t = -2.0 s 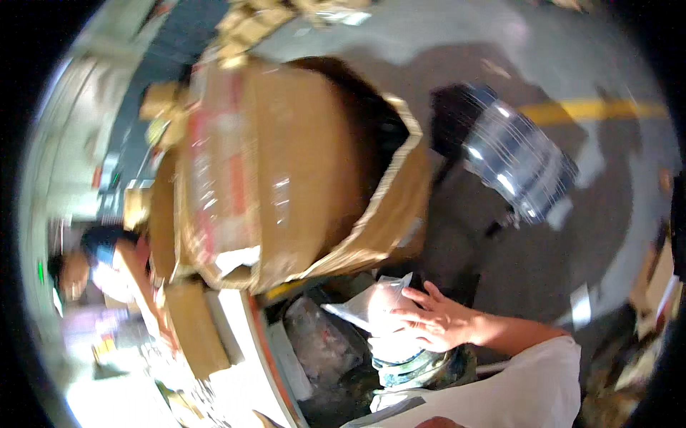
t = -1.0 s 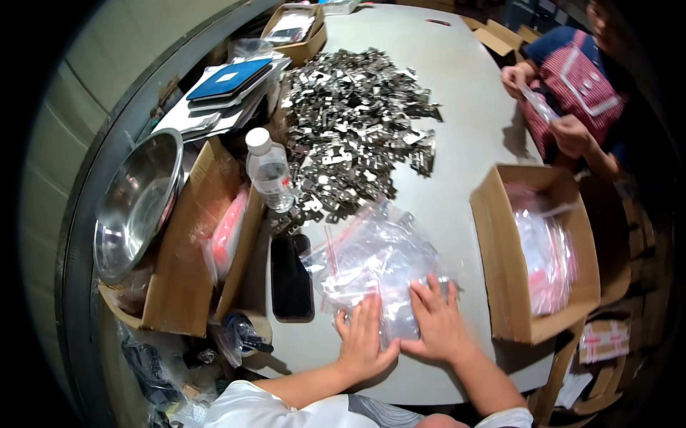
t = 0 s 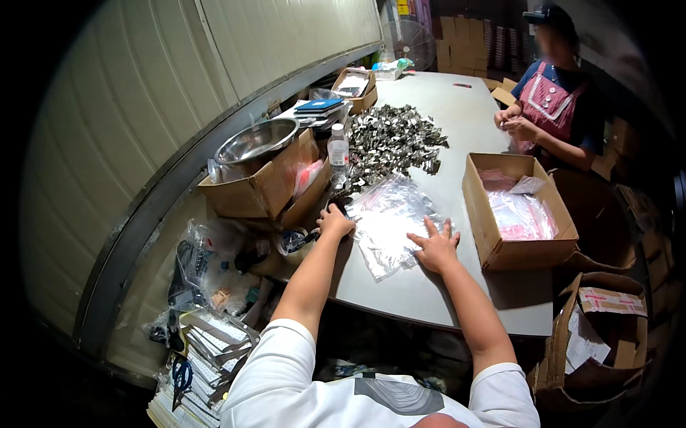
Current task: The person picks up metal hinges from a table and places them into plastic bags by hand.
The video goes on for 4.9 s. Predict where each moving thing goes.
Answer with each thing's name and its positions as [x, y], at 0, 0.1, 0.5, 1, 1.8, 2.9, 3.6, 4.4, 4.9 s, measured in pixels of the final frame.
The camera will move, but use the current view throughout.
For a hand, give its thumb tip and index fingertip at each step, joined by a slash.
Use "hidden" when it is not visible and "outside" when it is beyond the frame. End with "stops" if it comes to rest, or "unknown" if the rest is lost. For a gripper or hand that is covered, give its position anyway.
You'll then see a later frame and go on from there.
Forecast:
black smartphone: [337, 208] [334, 203] [368, 190] [347, 219] [354, 219] stops
clear zip bag: hidden hidden hidden [420, 226] [423, 244] [426, 231] [432, 265] [444, 246] [441, 243]
metal hinge: hidden hidden hidden hidden [412, 198] [412, 198] [412, 198] [430, 233] [437, 239]
left hand: [352, 225]/[334, 204] [352, 226]/[331, 201] [375, 210]/[353, 185] [382, 208]/[377, 203] [418, 244]/[419, 248] [413, 238]/[413, 244] [404, 255]/[411, 258] [430, 250]/[448, 243] [437, 234]/[459, 225]
right hand: [417, 254]/[409, 237] [415, 254]/[408, 237] [395, 250]/[389, 237] [433, 219]/[428, 219] [432, 232]/[435, 221] [440, 231]/[435, 228] [435, 210]/[440, 207] [441, 226]/[437, 216] [453, 227]/[451, 229]

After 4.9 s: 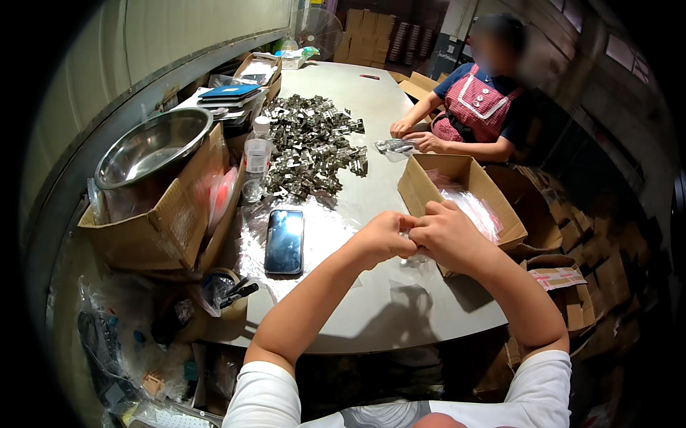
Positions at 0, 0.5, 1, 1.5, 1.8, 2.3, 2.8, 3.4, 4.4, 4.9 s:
clear zip bag: [414, 262] [406, 219] [335, 185] [340, 178] [370, 186] [380, 242] [377, 244] [378, 251] [434, 309] [429, 306]
metal hinge: [412, 260] [401, 238] hidden hidden hidden [377, 231] [375, 235] [373, 239] [429, 316] [422, 314]
metal hinge: hidden hidden hidden hidden [393, 256] [409, 287] [406, 283] [377, 260] [441, 316] [435, 313]
left hand: [410, 254]/[429, 239] [390, 219]/[400, 191] [328, 184]/[326, 160] [329, 179]/[327, 153] [361, 186]/[362, 161] [379, 263]/[387, 239] [374, 283]/[389, 262] [388, 292]/[401, 266] [439, 296]/[438, 280] [433, 293]/[408, 285]
right hand: [424, 244]/[423, 246] [419, 193]/[420, 199] [333, 193]/[335, 191] [348, 195]/[350, 187] [404, 273]/[401, 263] [422, 318]/[423, 308] [419, 302]/[417, 302] [398, 279]/[393, 273] [450, 307]/[453, 290] [443, 301]/[445, 295]

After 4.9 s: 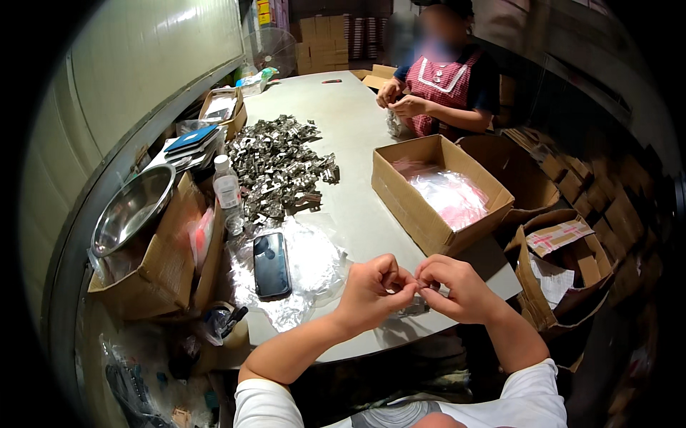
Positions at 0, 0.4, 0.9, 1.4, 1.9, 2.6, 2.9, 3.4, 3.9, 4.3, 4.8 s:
clear zip bag: [409, 300] [417, 296] [507, 243] hidden hidden hidden hidden hidden hidden hidden hidden
clear zip bag: hidden hidden hidden hidden [392, 215] [365, 271] [359, 267] [341, 243] [348, 252] [333, 256] [335, 298]
metal hinge: [403, 309] [400, 305] [502, 254] hidden hidden hidden hidden hidden hidden hidden hidden
metal hinge: [418, 306] [420, 309] [511, 266] hidden hidden hidden hidden hidden hidden hidden hidden
left hand: [413, 285]/[383, 283] [402, 271]/[364, 268] [380, 258]/[366, 257] [353, 260]/[341, 243] [345, 253]/[332, 237] [358, 259]/[356, 268] [346, 253]/[349, 259] [346, 245]/[344, 255] [350, 254]/[349, 261] [325, 242]/[333, 258] [334, 271]/[343, 270]
right hand: [423, 293]/[425, 285] [462, 298]/[465, 294] [528, 198]/[530, 207] [351, 222]/[356, 206] [393, 200]/[389, 199] [369, 234]/[368, 233] [371, 230]/[365, 221] [349, 257]/[349, 231] [358, 249]/[356, 250] [350, 259]/[351, 251] [326, 195]/[326, 187]

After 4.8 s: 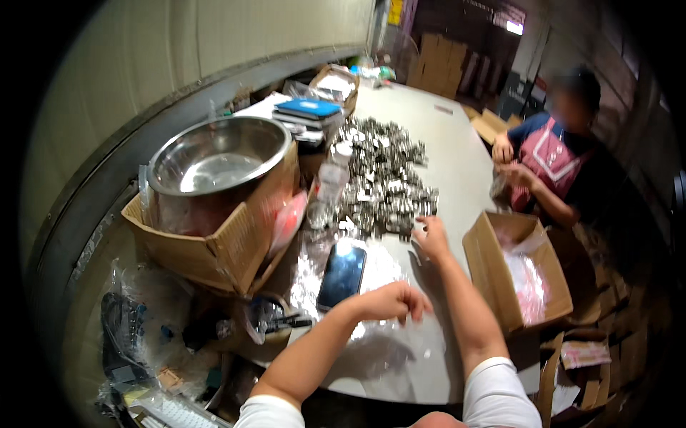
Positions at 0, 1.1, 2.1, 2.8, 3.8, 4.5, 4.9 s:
clear zip bag: [391, 340] [428, 370] [436, 339] [423, 294] [427, 303] [423, 295] [422, 294]
metal hinge: [416, 227] [481, 334] [437, 341] [423, 286] [429, 301] [421, 287] [421, 286]
metal hinge: hidden hidden hidden hidden [423, 265] [456, 274] [455, 335]
left hand: [400, 314]/[411, 317] [425, 344]/[434, 337] [436, 330]/[450, 312] [427, 332]/[438, 316] [426, 333]/[428, 321] [425, 334]/[436, 318] [428, 329]/[441, 304]
right hand: [413, 230]/[416, 222] [512, 317]/[506, 321] [439, 319]/[454, 308] [440, 315]/[445, 312] [460, 281]/[455, 275] [463, 294]/[465, 290] [462, 354]/[459, 356]

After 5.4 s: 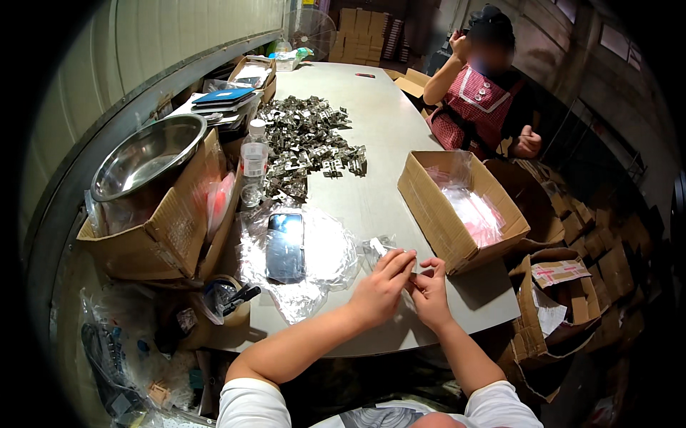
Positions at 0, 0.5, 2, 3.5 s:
clear zip bag: [382, 257] [373, 257] [385, 323] [409, 314]
metal hinge: [375, 248] [363, 253] [384, 326] [404, 316]
metal hinge: [412, 275] [380, 253] [396, 332] [419, 327]
left hand: [395, 291]/[413, 261] [376, 298]/[377, 290] [374, 299]/[359, 264] [374, 269]/[370, 253]
right hand: [405, 287]/[402, 281] [396, 300]/[398, 281] [399, 310]/[404, 301] [428, 308]/[427, 302]

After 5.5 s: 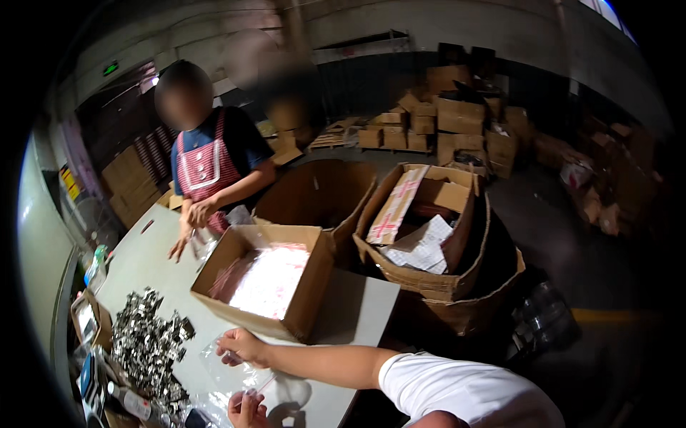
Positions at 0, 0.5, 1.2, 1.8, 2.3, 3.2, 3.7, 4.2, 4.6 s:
clear zip bag: [236, 369] [226, 396] [235, 404] [239, 408] [236, 394] [270, 407] [266, 408] [231, 383] [253, 384]
left hand: [259, 403]/[253, 392] [247, 395]/[254, 392] [223, 397]/[234, 406] [224, 397]/[238, 407] [232, 398]/[246, 403] [254, 415]/[254, 403] [251, 421]/[253, 406] [227, 409]/[213, 384] [222, 408]/[207, 391]
right hand: [215, 340]/[218, 348] [229, 361]/[221, 354] [243, 400]/[230, 394] [237, 400]/[232, 394] [231, 375]/[226, 372] [250, 407]/[247, 381] [262, 406]/[254, 391] [248, 379]/[212, 355] [221, 349]/[225, 354]

